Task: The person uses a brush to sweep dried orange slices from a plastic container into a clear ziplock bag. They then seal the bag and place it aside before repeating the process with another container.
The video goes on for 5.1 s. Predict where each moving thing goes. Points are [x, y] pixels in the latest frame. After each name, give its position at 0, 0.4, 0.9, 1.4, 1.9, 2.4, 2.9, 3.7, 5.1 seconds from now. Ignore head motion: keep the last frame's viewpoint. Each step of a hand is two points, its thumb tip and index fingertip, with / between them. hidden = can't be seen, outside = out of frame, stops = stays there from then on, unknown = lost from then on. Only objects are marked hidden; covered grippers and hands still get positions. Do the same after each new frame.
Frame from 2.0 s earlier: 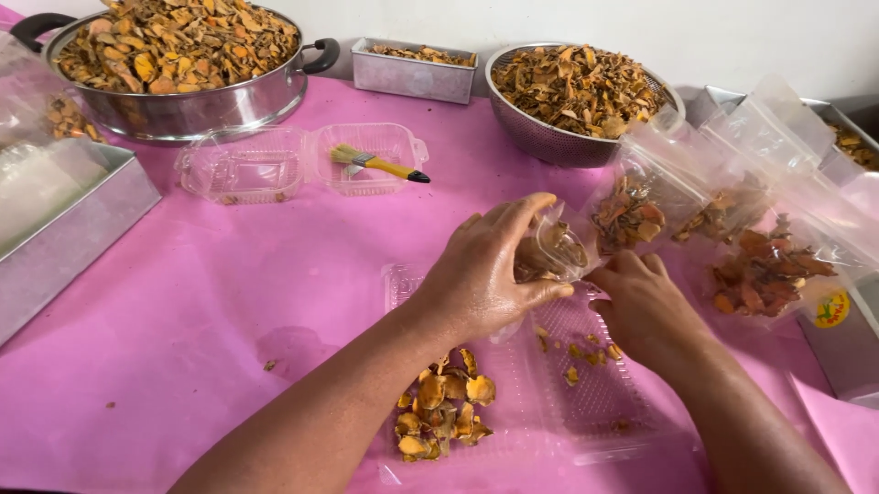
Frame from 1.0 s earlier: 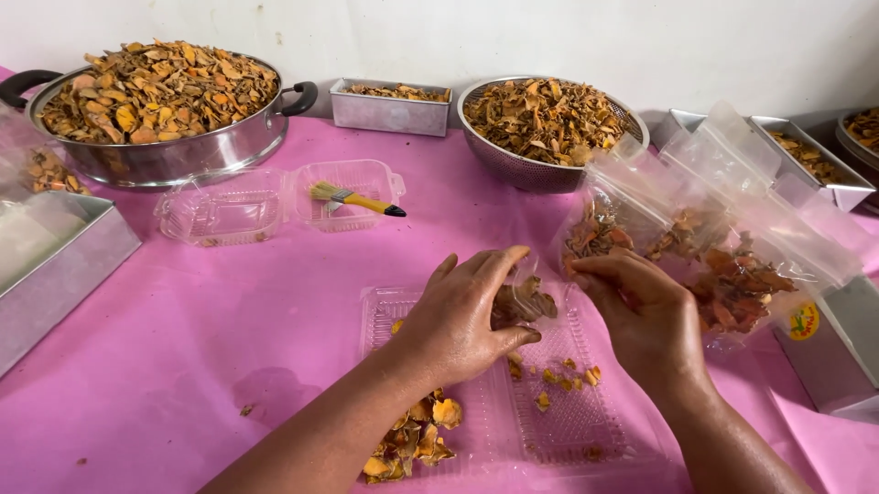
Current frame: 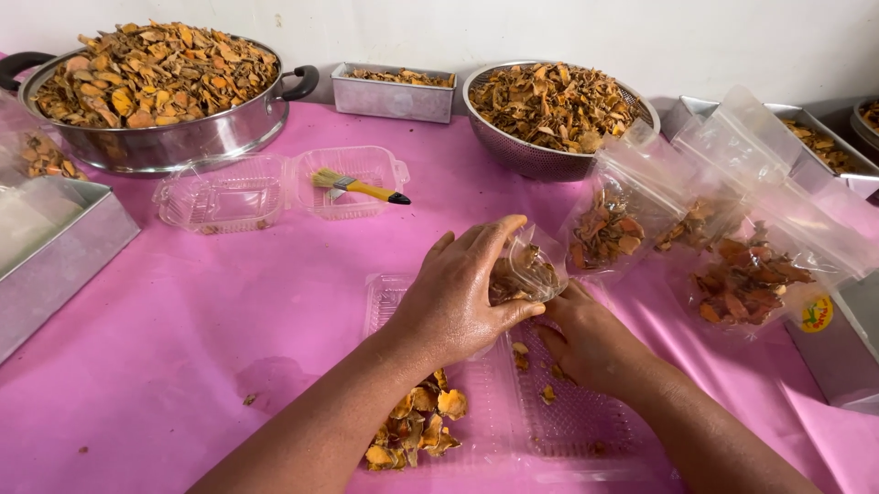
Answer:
small bunch of dried orange bits: [554, 373] [554, 373] [552, 353] [569, 364] [559, 361] [559, 361] [559, 361] [555, 356] hidden
left hand: [538, 307]/[525, 215] [535, 307]/[523, 213] [535, 310]/[521, 220] [531, 314]/[520, 222] [534, 319]/[524, 228] [532, 318]/[525, 229] [532, 319]/[526, 230] [526, 321]/[527, 233] [544, 296]/[516, 199]
right hand: [546, 335]/[535, 314] [540, 333]/[538, 312] [542, 359]/[546, 356] [582, 343]/[574, 350] [651, 374]/[612, 373] [594, 372]/[590, 353] [590, 331]/[582, 345] [550, 356]/[543, 360] [557, 336]/[557, 333]

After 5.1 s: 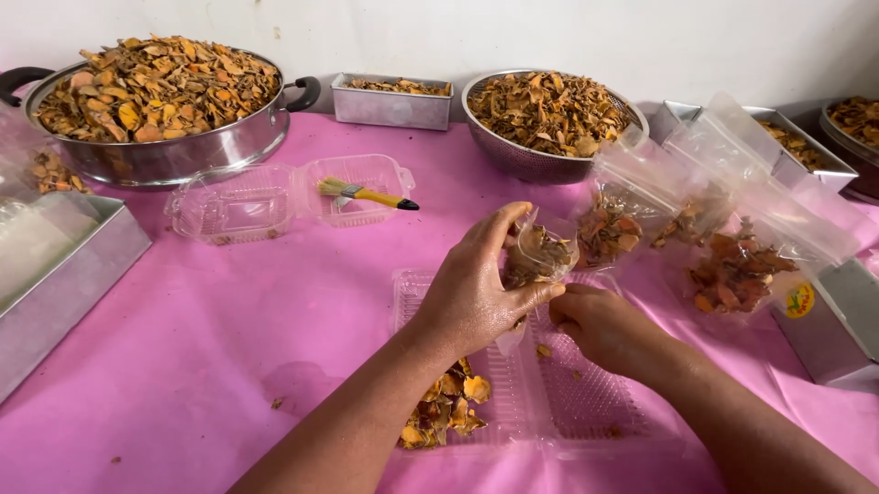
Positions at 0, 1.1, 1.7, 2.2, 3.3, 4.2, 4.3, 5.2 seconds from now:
clear ziplock bag of dried slices: [538, 257] [546, 261] [547, 260] [547, 259] [556, 265] [542, 295] [539, 289] [535, 272]
left hand: [557, 289]/[527, 200] [560, 301]/[534, 211] [565, 309]/[534, 211] [566, 304]/[536, 214] [579, 315]/[549, 218] [536, 243]/[546, 235] [538, 246]/[546, 244] [527, 232]/[536, 232]
right hand: [562, 329]/[562, 326] [576, 368]/[588, 382] [640, 237]/[642, 224] [597, 221]/[576, 207] [613, 247]/[592, 228] [589, 277]/[574, 233] [584, 283]/[561, 253] [573, 273]/[568, 260]

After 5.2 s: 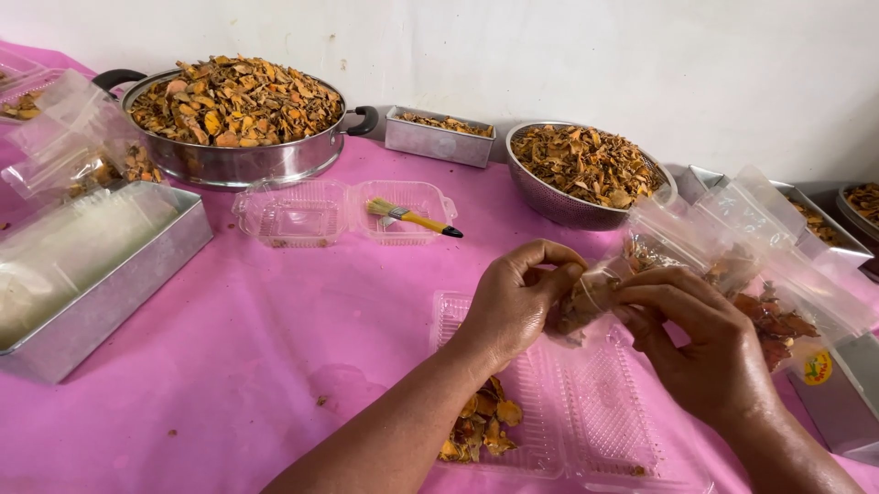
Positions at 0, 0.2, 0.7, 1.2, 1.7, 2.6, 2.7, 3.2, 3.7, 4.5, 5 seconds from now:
clear ziplock bag of dried slices: [582, 306] [575, 323] [592, 304] [569, 311] [585, 307] [578, 340] [580, 344] [585, 336] [598, 345] [596, 318] [610, 297]
left hand: [579, 269]/[586, 270] [586, 275]/[588, 279] [575, 270]/[581, 268] [567, 270]/[572, 273] [580, 276]/[587, 283] [591, 289]/[590, 295] [586, 290]/[595, 303] [590, 289]/[594, 295] [584, 300]/[600, 297] [593, 284]/[601, 260] [596, 329]/[591, 263]
right hand: [617, 311]/[614, 299] [619, 330]/[596, 303] [677, 297]/[653, 252] [626, 335]/[611, 303] [614, 325]/[610, 327] [633, 344]/[618, 343] [628, 351]/[617, 356] [635, 337]/[602, 322] [656, 356]/[629, 359] [640, 320]/[615, 310] [626, 306]/[611, 298]

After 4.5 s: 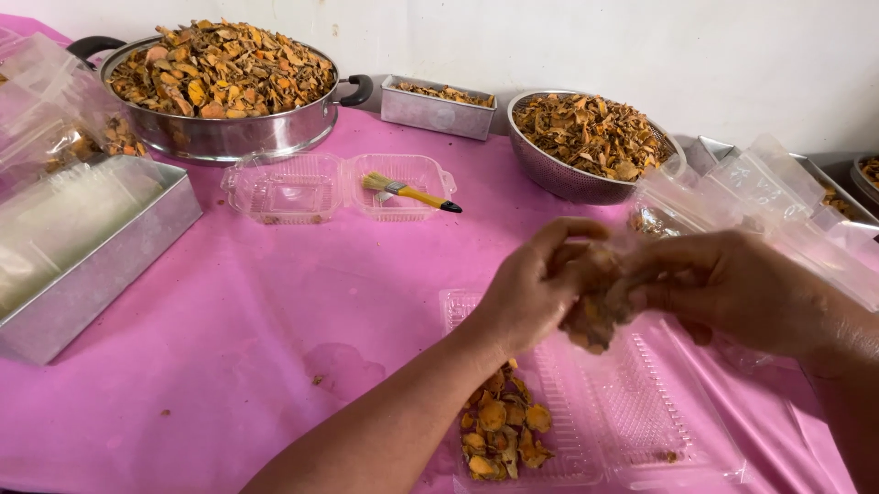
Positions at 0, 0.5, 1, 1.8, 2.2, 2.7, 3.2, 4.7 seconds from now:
clear ziplock bag of dried slices: [600, 295] [615, 273] [640, 273] [637, 270] [632, 278] [632, 293] [640, 280] [624, 305]
left hand: [599, 260]/[608, 235] [601, 307]/[596, 238] [598, 292]/[610, 263] [590, 269]/[606, 253] [595, 275]/[608, 253] [606, 290]/[623, 272] [608, 290]/[618, 260] [608, 290]/[618, 272]
right hand: [647, 297]/[620, 287] [632, 283]/[617, 275] [705, 243]/[686, 192] [671, 299]/[658, 284] [670, 296]/[672, 244] [679, 308]/[656, 271] [710, 257]/[667, 248] [650, 302]/[629, 306]

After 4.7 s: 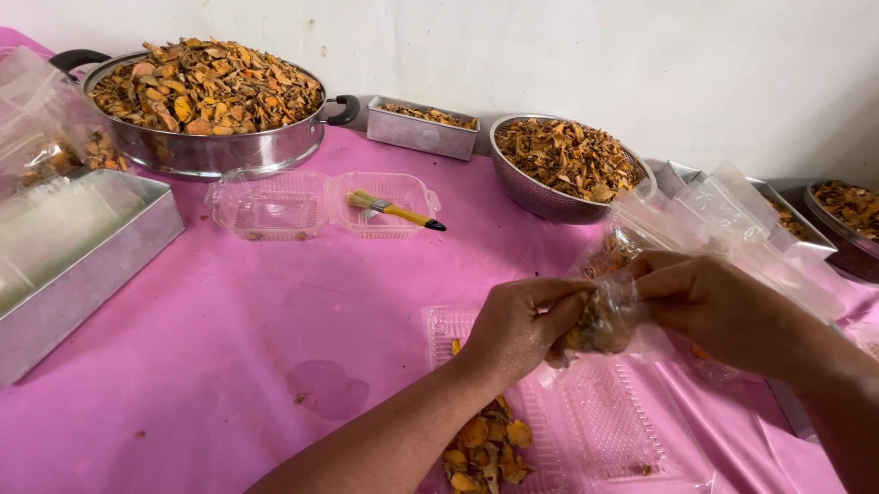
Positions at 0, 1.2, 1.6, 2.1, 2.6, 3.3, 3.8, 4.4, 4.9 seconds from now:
clear ziplock bag of dried slices: [602, 320] [595, 313] [587, 318] [593, 340] [584, 339] [598, 333] [598, 335] [591, 330] [621, 283]
left hand: [586, 305]/[596, 288] [586, 285]/[592, 274] [586, 282]/[596, 271] [598, 305]/[603, 295] [594, 301]/[595, 295] [589, 291]/[590, 290] [595, 299]/[598, 293] [589, 297]/[581, 305] [586, 297]/[592, 272]
right hand: [626, 317]/[607, 321] [651, 306]/[627, 285] [635, 324]/[621, 286] [634, 342]/[615, 345] [632, 335]/[626, 330] [622, 297]/[637, 295] [633, 299]/[645, 276] [632, 310]/[634, 298] [672, 275]/[665, 268]

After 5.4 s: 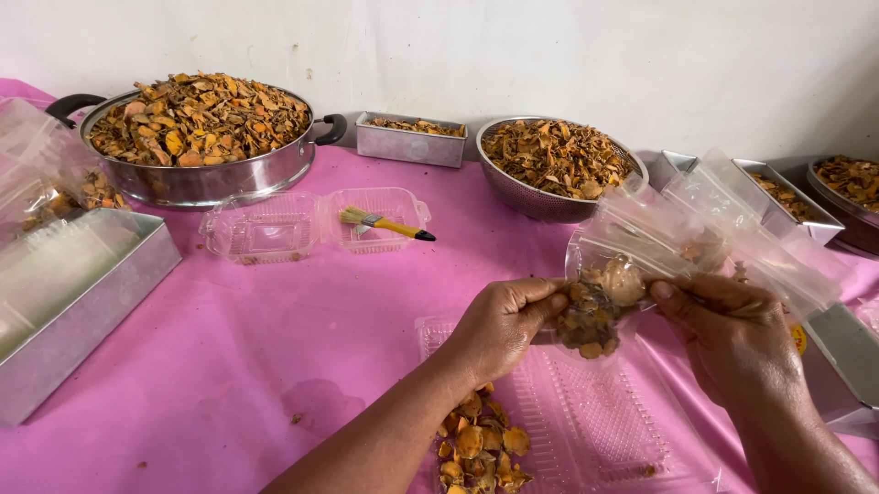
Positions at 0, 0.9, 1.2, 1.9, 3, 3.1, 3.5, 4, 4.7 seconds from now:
clear ziplock bag of dried slices: [608, 292] [642, 243] [712, 293] [685, 297] stops
large clear clamshell container with dried slices: [549, 410] [549, 410] [549, 410] [549, 410] [582, 411] [585, 417] [551, 446] [531, 422] [545, 427]
left hand: [561, 307]/[578, 293] [533, 266]/[547, 277] [528, 280]/[532, 282] [515, 276]/[517, 245] [439, 339]/[472, 340] [445, 338]/[473, 342] [451, 346]/[463, 354] [456, 305]/[461, 307] [466, 336]/[465, 335]
right hand: [659, 296]/[656, 271] [709, 253]/[707, 241] [755, 300]/[753, 292] [662, 369]/[654, 342] outside outside [771, 416]/[759, 399] [430, 246]/[424, 216] [412, 253]/[405, 244]

